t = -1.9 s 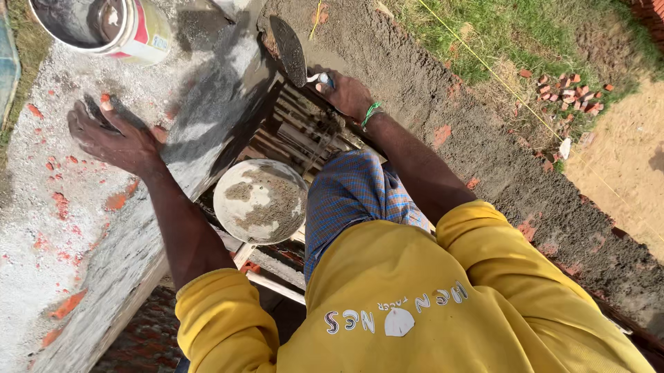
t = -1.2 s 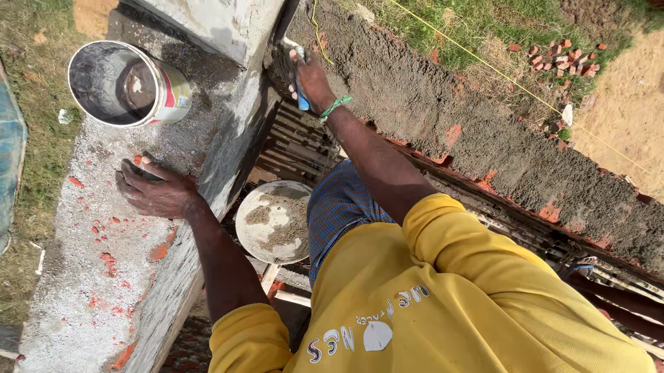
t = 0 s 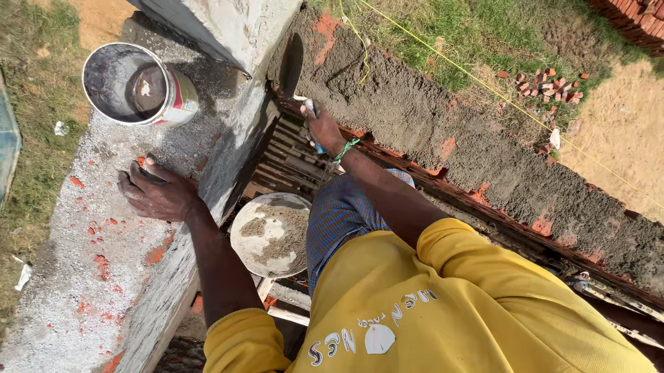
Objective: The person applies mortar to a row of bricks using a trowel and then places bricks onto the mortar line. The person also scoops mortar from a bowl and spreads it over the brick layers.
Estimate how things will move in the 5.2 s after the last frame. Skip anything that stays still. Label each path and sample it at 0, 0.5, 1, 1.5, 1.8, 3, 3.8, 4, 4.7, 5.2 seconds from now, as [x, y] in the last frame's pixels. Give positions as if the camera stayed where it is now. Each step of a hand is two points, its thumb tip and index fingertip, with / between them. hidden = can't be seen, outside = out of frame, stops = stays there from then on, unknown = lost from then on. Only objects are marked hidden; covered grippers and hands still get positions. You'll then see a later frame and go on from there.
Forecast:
steel trowel with blue handle: [295, 79] [296, 85] [355, 43] [379, 73] [443, 116] [394, 136] [554, 215] [593, 250] outside [654, 181]
left hand: [143, 156]/[130, 161] [139, 152]/[127, 155] [138, 157]/[127, 161] [157, 173]/[138, 166] [320, 128]/[308, 115] [406, 87]/[397, 73] [501, 176]/[482, 157] [505, 193]/[485, 177] [583, 193]/[566, 176] [579, 189]/[560, 176]
right hand: [308, 112]/[314, 99] [316, 117]/[322, 105] [380, 64]/[384, 55] [409, 96]/[407, 80] [443, 146]/[434, 142] [389, 150]/[388, 143] [543, 244]/[535, 239] [576, 266]/[574, 267] [654, 265]/[655, 275] outside

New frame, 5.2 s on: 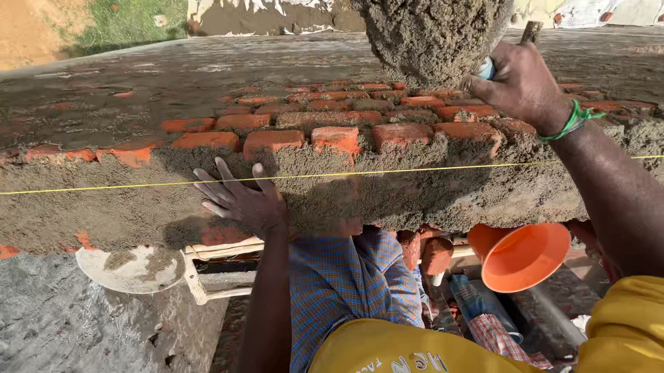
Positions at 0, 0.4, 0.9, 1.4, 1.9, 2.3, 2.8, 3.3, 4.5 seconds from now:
steel trowel with blue handle: [441, 47] [383, 38] [285, 58] [246, 103] [251, 133] [266, 61] [228, 92] [251, 120] [134, 118]
left hand: [254, 165]/[213, 160] [257, 168]/[217, 165] [259, 171]/[220, 169] [264, 170]/[224, 166] [264, 187]/[236, 174] [86, 185]/[49, 184] [90, 186]/[56, 186] [91, 184]/[57, 183] [96, 180]/[61, 177]
right hand: [473, 77]/[493, 83] [411, 60]/[419, 49] [325, 58]/[329, 43] [280, 79]/[275, 69] [306, 96]/[277, 85] [294, 49]/[298, 42] [250, 75]/[257, 62] [296, 76]/[286, 65] [168, 99]/[164, 74]

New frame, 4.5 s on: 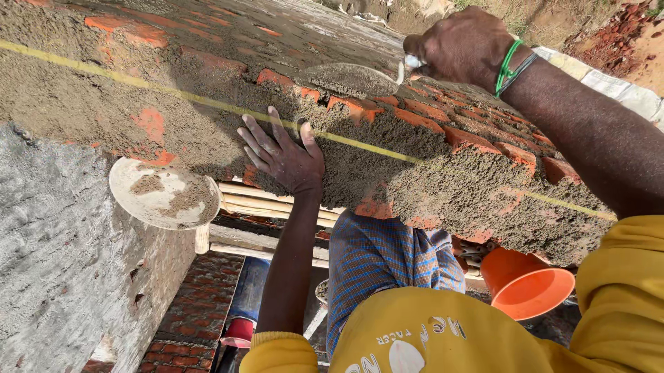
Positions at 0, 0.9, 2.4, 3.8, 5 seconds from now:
steel trowel with blue handle: [361, 79] hidden [417, 74] hidden [290, 182]
left hand: [303, 124]/[268, 109] [298, 124]/[271, 106] [296, 121]/[271, 106] [300, 125]/[274, 106] [261, 213]/[261, 199]

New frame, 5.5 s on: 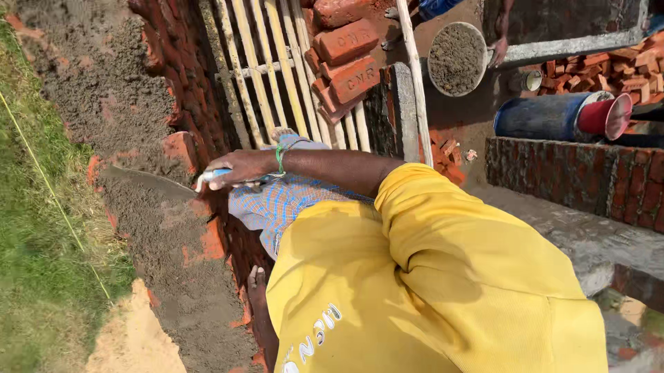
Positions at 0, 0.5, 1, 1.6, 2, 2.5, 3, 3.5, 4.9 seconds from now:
steel trowel with blue handle: [166, 184] [368, 122] [397, 199] [394, 200] [378, 233] [366, 226] [400, 225] [431, 170] [499, 82]
left hand: [253, 261]/[249, 258] [217, 218]/[209, 212] [231, 182]/[225, 173] [229, 221]/[195, 198] [233, 229]/[214, 213] [266, 200]/[255, 183] [271, 209]/[258, 200] [295, 205]/[278, 199] [402, 80]/[391, 78]
right hand: [217, 185]/[211, 178] [363, 151]/[374, 150] [386, 221]/[393, 226] [380, 219]/[385, 224] [367, 249]/[375, 254] [358, 251]/[365, 252] [397, 239]/[406, 240] [432, 195]/[440, 195] [482, 95]/[484, 101]

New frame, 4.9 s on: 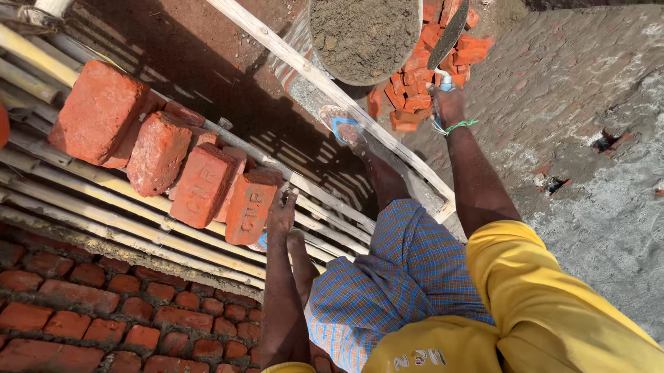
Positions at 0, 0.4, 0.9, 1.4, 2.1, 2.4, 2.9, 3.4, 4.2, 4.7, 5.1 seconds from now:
steel trowel with blue handle: [447, 44] [437, 50] [445, 29] [441, 29] [444, 29] [446, 28] [450, 32] [427, 134] [238, 220] outside outside
white bowl full of mortar: [365, 29] [365, 29] [359, 30] [361, 32] [366, 37] [368, 39] [361, 38] [351, 113] [275, 259] outside outside
left hand: [294, 191]/[282, 184] [307, 91]/[298, 90] [303, 32]/[294, 29] [305, 25]/[300, 20] [306, 26]/[304, 28] [307, 31]/[308, 34] [302, 57]/[296, 46] [285, 141]/[283, 132] [287, 313]/[289, 293] outside outside
right hand: [427, 86]/[436, 88] [418, 75]/[420, 82] [427, 45]/[424, 54] [423, 41]/[419, 50] [426, 42]/[423, 49] [427, 40]/[425, 50] [430, 55]/[427, 63] [419, 132]/[417, 133] [271, 233]/[277, 230] outside outside

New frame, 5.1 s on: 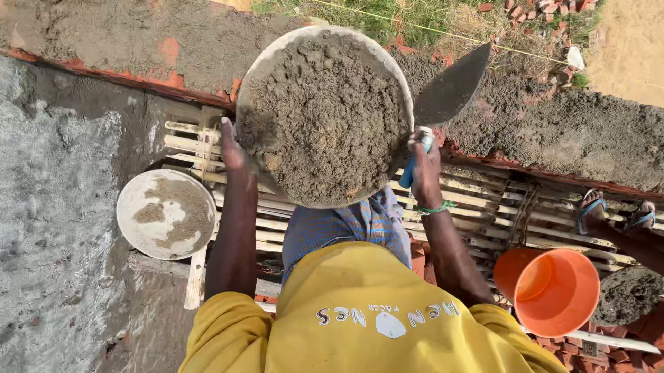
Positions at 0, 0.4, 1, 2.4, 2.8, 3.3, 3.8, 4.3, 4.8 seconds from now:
steel trowel with blue handle: [447, 93] [361, 39] [357, 16] [349, 115] [440, 67] [537, 41] [441, 64] [381, 98] [400, 85]
white bowl full of mortar: [325, 117] [283, 110] [282, 80] [270, 58] [282, 58] stops
left hand: [224, 131]/[232, 139] [193, 133]/[209, 126] [194, 99]/[205, 112] [325, 58]/[315, 43] [374, 94]/[362, 78] [372, 82]/[346, 75] [374, 81]/[346, 76] [376, 79]/[346, 76] [378, 75]/[348, 74]
right hand: [412, 148]/[412, 141] [365, 92]/[369, 86] [358, 66]/[357, 72] [350, 124]/[351, 115] [460, 109]/[465, 113] [554, 59]/[564, 62] [465, 70]/[468, 70] [401, 89]/[404, 87] [424, 79]/[425, 75]

